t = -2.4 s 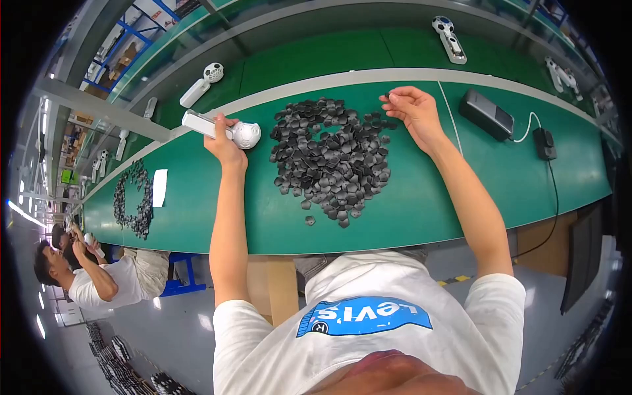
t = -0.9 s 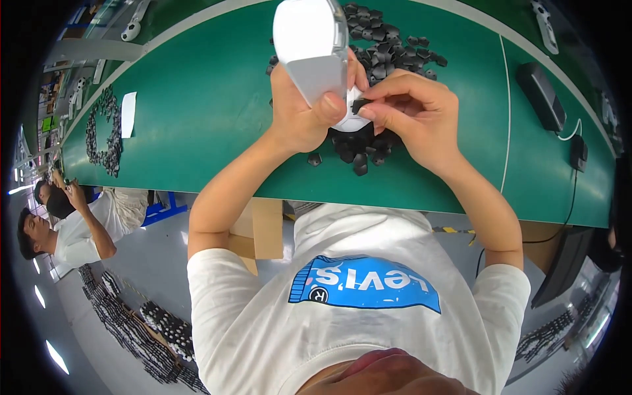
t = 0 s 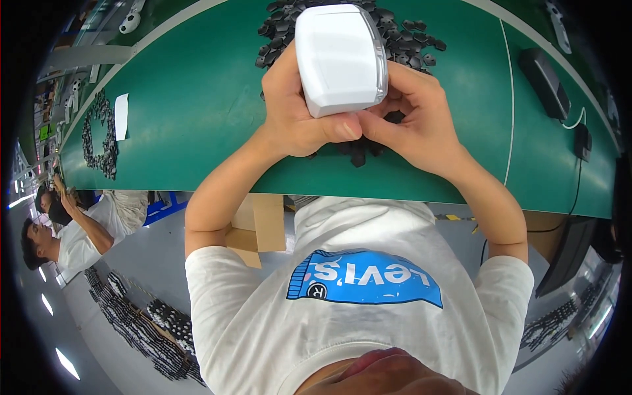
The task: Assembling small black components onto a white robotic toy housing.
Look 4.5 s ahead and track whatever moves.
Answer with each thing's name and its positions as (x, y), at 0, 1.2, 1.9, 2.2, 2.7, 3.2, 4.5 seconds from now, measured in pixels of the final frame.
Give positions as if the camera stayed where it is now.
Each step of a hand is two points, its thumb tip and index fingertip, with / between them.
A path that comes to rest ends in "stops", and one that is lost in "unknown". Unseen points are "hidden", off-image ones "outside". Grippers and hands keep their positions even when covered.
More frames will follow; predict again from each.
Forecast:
white ball-headed toy housing: (340, 64) (345, 132) (336, 196) (394, 180) (347, 96) (404, 83) (386, 54)
left hand: (352, 139)/(350, 40) (337, 211)/(359, 114) (372, 181)/(382, 152) (387, 127)/(398, 88) (377, 164)/(368, 84) (389, 160)/(390, 83) (388, 124)/(396, 66)
right hand: (352, 116)/(360, 98) (346, 173)/(335, 95) (335, 187)/(321, 91) (348, 168)/(334, 95) (343, 145)/(333, 93) (355, 130)/(345, 89) (393, 114)/(351, 67)

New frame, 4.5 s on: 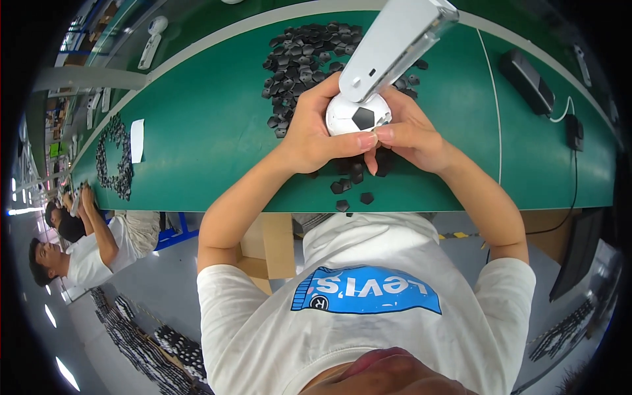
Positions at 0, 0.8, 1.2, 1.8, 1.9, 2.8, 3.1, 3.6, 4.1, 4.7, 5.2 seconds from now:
white ball-headed toy housing: (371, 79) (295, 124) (276, 104) hidden hidden hidden (279, 95) (302, 102) (299, 102) (311, 124) (322, 118)
black pentagon piece: (363, 118) hidden hidden hidden hidden hidden hidden (300, 102) (311, 105) (326, 144) (335, 142)
black pentagon piece: hidden (358, 217) (358, 217) (358, 217) (358, 217) (392, 220) (366, 146) (336, 138) (331, 131) hidden hidden
left hand: (377, 140)/(381, 89) (238, 64)/(254, 60) (233, 62)/(240, 62) (237, 45)/(250, 57) (239, 49)/(251, 63) (237, 52)/(244, 60) (272, 62)/(279, 65) (304, 74)/(310, 63) (307, 73)/(304, 74) (333, 109)/(321, 79) (340, 111)/(333, 77)
right hand: (381, 130)/(344, 94) (358, 247)/(347, 247) (359, 216)/(360, 216) (367, 201)/(368, 197) (360, 210)/(360, 208) (394, 223)/(391, 225) (368, 150)/(369, 141) (338, 137)/(344, 128) (333, 137)/(342, 129) (327, 181)/(334, 107) (330, 182)/(345, 107)

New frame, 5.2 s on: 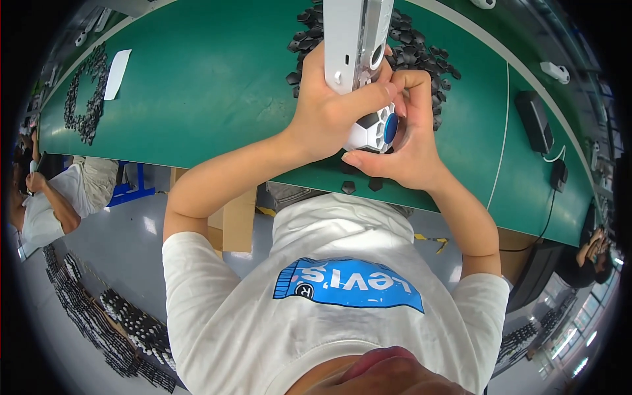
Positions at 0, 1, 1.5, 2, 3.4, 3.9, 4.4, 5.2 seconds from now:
white ball-headed toy housing: (361, 91) (354, 82) (276, 17) (287, 19) (350, 70) (357, 79) (350, 93) (325, 60)
black pentagon piece: (368, 120) (364, 119) (273, 33) (280, 26) (345, 70) (358, 84) (357, 112) (300, 64)
black pentagon piece: hidden (370, 145) (289, 66) (286, 53) (341, 111) (356, 122) (358, 150) (338, 87)
left hand: (392, 91)/(391, 54) (383, 88)/(375, 59) outside (299, 1)/outside (369, 43)/(369, 26) (376, 59)/(376, 44) (372, 85)/(372, 63) (317, 16)/(337, 13)
right hand: (345, 162)/(384, 88) (343, 156)/(376, 82) (338, 211)/(312, 183) (446, 83)/(447, 72) (377, 132)/(391, 121) (385, 134)/(393, 96) (376, 152)/(377, 103) (354, 204)/(344, 184)

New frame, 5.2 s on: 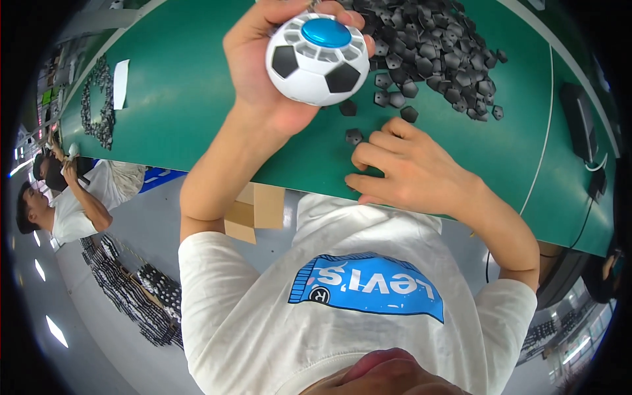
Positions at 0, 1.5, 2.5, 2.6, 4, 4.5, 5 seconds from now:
white ball-headed toy housing: (316, 51) (351, 66) (361, 65) (364, 68) (398, 89) (376, 83) (379, 79)
black pentagon piece: (284, 61) (332, 114) (365, 86) (379, 100) hidden hidden hidden
black pentagon piece: (342, 78) (372, 136) (372, 135) (388, 143) hidden hidden hidden
black pentagon piece: hidden hidden hidden hidden (416, 23) (389, 14) (400, 6)
black pentagon piece: hidden hidden hidden hidden (501, 55) (497, 69) (483, 83)
left hand: outside (349, 48)/(380, 29) (376, 48)/(393, 20) (382, 65)/(395, 22) (417, 125)/outside (383, 80)/outside (363, 29)/(383, 2)
right hand: (372, 202)/(360, 183) (377, 151)/(417, 133) (370, 160)/(383, 118) (372, 162)/(378, 105) (514, 48)/(497, 24) (508, 69)/(483, 32) (484, 79)/(487, 94)

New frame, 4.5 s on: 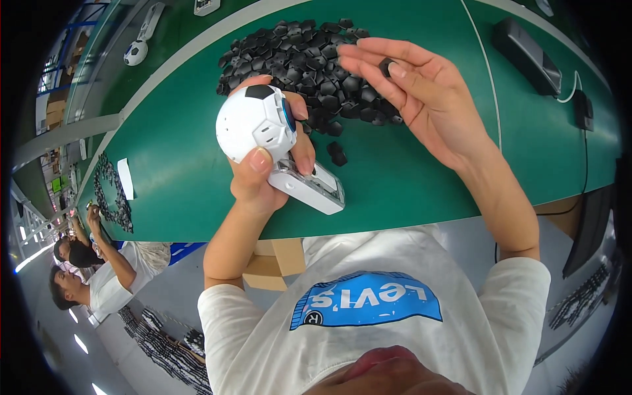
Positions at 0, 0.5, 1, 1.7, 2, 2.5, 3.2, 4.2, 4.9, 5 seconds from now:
white ball-headed toy housing: (273, 148) (279, 141) (279, 137) (284, 135) (323, 145) (331, 145) (339, 146) (336, 145) (340, 163) (335, 170)
black pentagon piece: (260, 92) (269, 76) (272, 73) (279, 73) hidden hidden hidden hidden (363, 123) (362, 137)
black pentagon piece: (387, 67) (380, 88) (369, 96) (353, 108) (359, 122) (360, 124) (375, 114) (375, 122) (381, 170) (371, 189)
left hand: (258, 154)/(265, 72) (235, 126)/(270, 71) (239, 114)/(276, 69) (249, 110)/(287, 73) (307, 120)/(331, 87) (344, 141)/(326, 82) (354, 153)/(336, 85) (353, 160)/(331, 83) (373, 221)/(335, 95) (372, 237)/(336, 103)
right hand: (393, 61)/(363, 40) (378, 85)/(391, 95) (369, 124)/(395, 129) (365, 108)/(358, 95) (368, 122)/(366, 110) (369, 130)/(374, 110) (376, 119)/(377, 99) (379, 124)/(374, 107) (362, 194)/(317, 99) (359, 206)/(312, 104)

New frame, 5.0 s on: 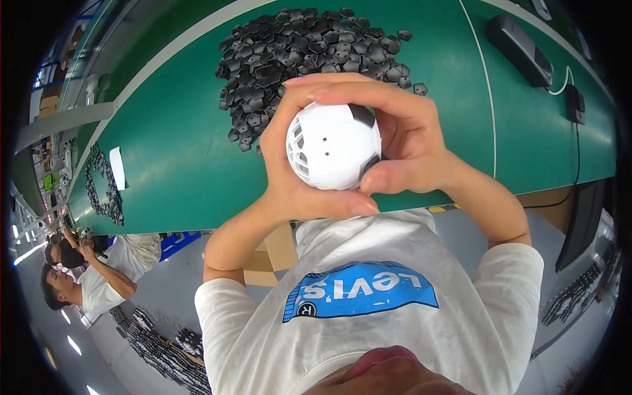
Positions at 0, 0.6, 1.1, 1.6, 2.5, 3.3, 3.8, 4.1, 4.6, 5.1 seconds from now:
white ball-headed toy housing: (334, 146) (323, 149) (321, 148) (309, 137) (309, 141) (311, 137) (323, 136) (324, 136) (339, 163) (334, 151)
black pentagon piece: (361, 115) (346, 108) (337, 110) (311, 81) (313, 83) hidden hidden hidden hidden hidden
black pentagon piece: (370, 165) (350, 149) (338, 149) (310, 111) (313, 117) (318, 109) (337, 105) (342, 105) (363, 140) (357, 124)
black pentagon piece: hidden hidden hidden (403, 84) (423, 29) (401, 74) (338, 141) (340, 136) hidden hidden
left hand: (371, 217)/(335, 83) (359, 175)/(332, 88) (354, 179)/(326, 85) (318, 121)/(314, 79) (321, 130)/(315, 76) (311, 111)/(314, 73) (324, 103)/(331, 79) (330, 108)/(331, 85) (347, 138)/(367, 119) (341, 120)/(362, 118)
right hand: (360, 180)/(312, 82) (331, 170)/(303, 98) (331, 168)/(297, 93) (413, 94)/(419, 81) (424, 35)/(421, 26) (398, 79)/(416, 74) (346, 150)/(358, 136) (344, 141)/(353, 115) (348, 172)/(323, 117) (341, 158)/(323, 111)

